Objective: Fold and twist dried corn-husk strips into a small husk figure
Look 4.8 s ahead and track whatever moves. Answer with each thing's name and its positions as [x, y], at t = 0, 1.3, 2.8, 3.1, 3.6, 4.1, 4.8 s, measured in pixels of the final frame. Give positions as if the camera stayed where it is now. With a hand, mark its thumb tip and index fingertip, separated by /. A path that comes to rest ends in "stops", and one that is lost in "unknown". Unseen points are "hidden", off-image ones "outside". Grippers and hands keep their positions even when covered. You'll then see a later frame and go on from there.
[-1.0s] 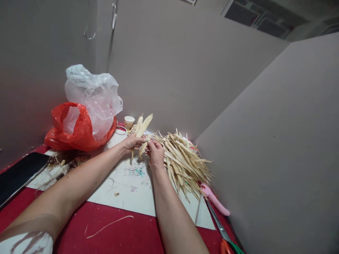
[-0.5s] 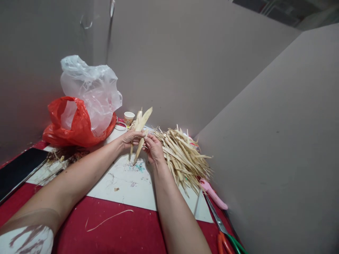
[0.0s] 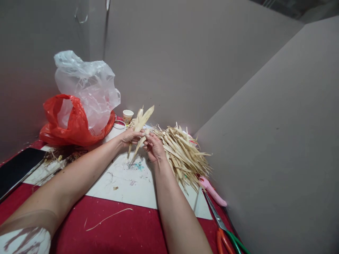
wide pale corn husk: [142, 124] [138, 118] [139, 114] [132, 116] [141, 121] [152, 125] [149, 126]
tapered dried corn husk: [136, 126] [133, 123] [132, 120] [127, 121] [134, 127] [143, 130] [139, 130]
left hand: [148, 136]/[144, 134] [145, 129]/[139, 129] [143, 130]/[140, 128] [137, 128]/[134, 126] [147, 135]/[143, 132] [151, 132]/[150, 139] [145, 130]/[147, 136]
right hand: [146, 135]/[148, 135] [158, 138]/[160, 140] [165, 138]/[164, 139] [185, 132]/[188, 134] [179, 125]/[179, 127] unknown

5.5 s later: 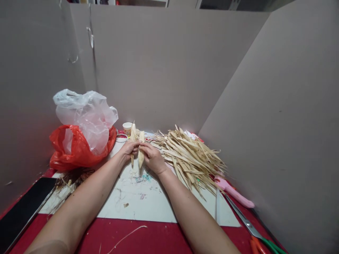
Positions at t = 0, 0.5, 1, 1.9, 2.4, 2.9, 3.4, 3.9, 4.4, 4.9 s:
wide pale corn husk: [141, 149] [149, 151] [149, 147] [148, 151] [146, 152] [144, 147] [142, 144] [148, 152] [149, 151] [136, 134]
tapered dried corn husk: [133, 141] [141, 141] [141, 139] [140, 140] [141, 138] [134, 136] [133, 139] [140, 140] [141, 140] [132, 139]
left hand: [144, 141]/[139, 143] [151, 146]/[144, 146] [151, 146]/[146, 146] [150, 143]/[144, 145] [150, 148]/[148, 145] [145, 141]/[139, 141] [144, 140]/[138, 141] [151, 144]/[144, 144] [151, 147]/[143, 146] [145, 139]/[137, 139]
right hand: [144, 152]/[138, 149] [148, 143]/[151, 145] [153, 140]/[152, 143] [151, 143]/[153, 145] [149, 146]/[153, 148] [157, 140]/[159, 141] [176, 131]/[179, 135] [149, 146]/[151, 147] [149, 147]/[150, 148] [166, 136]/[169, 138]

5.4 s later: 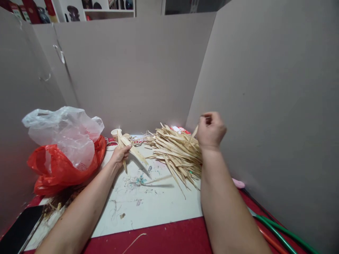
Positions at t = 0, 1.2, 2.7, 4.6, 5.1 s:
wide pale corn husk: [133, 150] [135, 154] [135, 155] [137, 153] [121, 142]
narrow corn-husk strip: [195, 132] [180, 153] [182, 145] stops
right hand: [198, 120]/[197, 118] [175, 134]/[174, 134] [136, 146]/[140, 148] [136, 147]/[140, 148] unknown

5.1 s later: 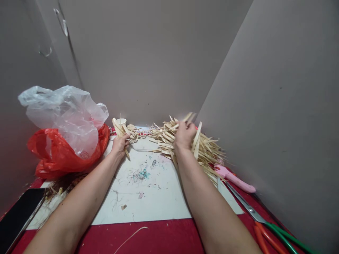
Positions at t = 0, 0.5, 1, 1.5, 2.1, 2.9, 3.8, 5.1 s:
wide pale corn husk: [125, 131] [128, 137] [143, 141] [196, 107] hidden hidden hidden hidden
tapered dried corn husk: [120, 137] [120, 137] [131, 134] [129, 138] [137, 140] [133, 140] [132, 138] [135, 141]
left hand: [132, 134]/[127, 135] [131, 134]/[126, 135] [142, 136]/[137, 138] [136, 136]/[139, 137] [143, 142]/[143, 147] [135, 137]/[138, 138] [135, 136]/[134, 136] [139, 140]/[136, 141]

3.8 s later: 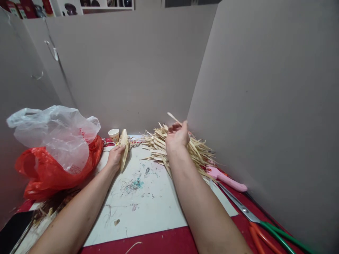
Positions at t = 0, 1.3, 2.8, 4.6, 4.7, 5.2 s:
tapered dried corn husk: [124, 149] [127, 152] [129, 150] [115, 143] [117, 143] [131, 150]
left hand: [127, 146]/[126, 147] [130, 150]/[128, 152] [130, 147]/[130, 148] [118, 144]/[115, 143] [120, 144]/[117, 143] [134, 152]/[133, 152]
right hand: [185, 120]/[178, 122] [129, 150]/[132, 151] [128, 147]/[133, 149] [167, 125]/[168, 125] [166, 124]/[167, 125] [131, 143]/[134, 144]

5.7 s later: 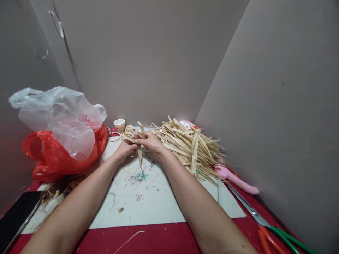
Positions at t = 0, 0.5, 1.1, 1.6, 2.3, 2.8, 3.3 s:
tapered dried corn husk: [138, 145] [141, 151] [141, 145] [140, 146] [140, 147] [140, 149] [182, 114]
left hand: [141, 147]/[139, 144] [140, 152]/[140, 152] [138, 140]/[135, 140] [138, 139]/[135, 140] [139, 142]/[136, 143] [141, 142]/[137, 144] [123, 137]/[121, 136]
right hand: [134, 141]/[135, 139] [134, 144]/[136, 142] [138, 139]/[140, 139] [138, 141]/[140, 140] [139, 143]/[139, 142] [140, 143]/[140, 143] [179, 104]/[181, 111]

